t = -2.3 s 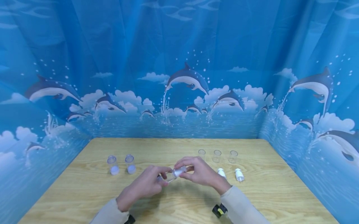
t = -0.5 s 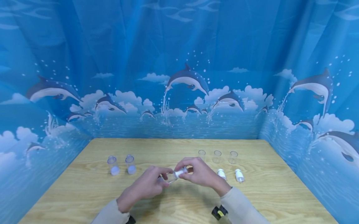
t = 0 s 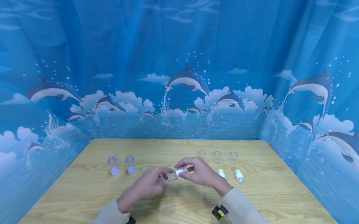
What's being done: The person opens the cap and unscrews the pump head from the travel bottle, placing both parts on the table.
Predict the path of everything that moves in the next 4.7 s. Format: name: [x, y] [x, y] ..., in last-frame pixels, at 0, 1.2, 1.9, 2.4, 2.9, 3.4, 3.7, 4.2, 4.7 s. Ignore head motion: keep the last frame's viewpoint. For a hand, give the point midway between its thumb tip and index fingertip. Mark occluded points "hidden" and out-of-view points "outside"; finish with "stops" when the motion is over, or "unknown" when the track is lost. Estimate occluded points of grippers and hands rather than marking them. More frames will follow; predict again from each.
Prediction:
white pump head: [181, 172] [181, 172] [180, 172] [180, 171] [180, 171] [180, 171] [181, 171] [182, 170] [188, 165]
right hand: [176, 172] [176, 174] [176, 173] [176, 169] [175, 171] [176, 173] [176, 173] [177, 173] [182, 169]

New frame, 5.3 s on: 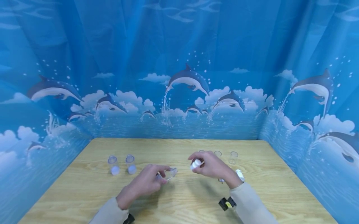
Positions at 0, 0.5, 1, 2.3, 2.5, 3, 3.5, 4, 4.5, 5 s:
white pump head: [196, 164] [199, 163] [202, 164] [202, 172] stops
right hand: [190, 166] [196, 166] [198, 167] [198, 172] stops

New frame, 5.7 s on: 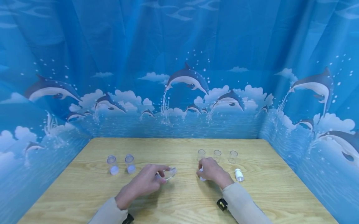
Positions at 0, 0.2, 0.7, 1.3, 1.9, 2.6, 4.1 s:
clear travel bottle body: [165, 175] [166, 175] [166, 175] [166, 175] [161, 170] [152, 162] [148, 163]
left hand: [167, 177] [167, 177] [167, 176] [167, 177] [163, 172] [153, 162] [147, 161]
right hand: [198, 173] [198, 173] [198, 173] [198, 172] [198, 167] [199, 165] [200, 165]

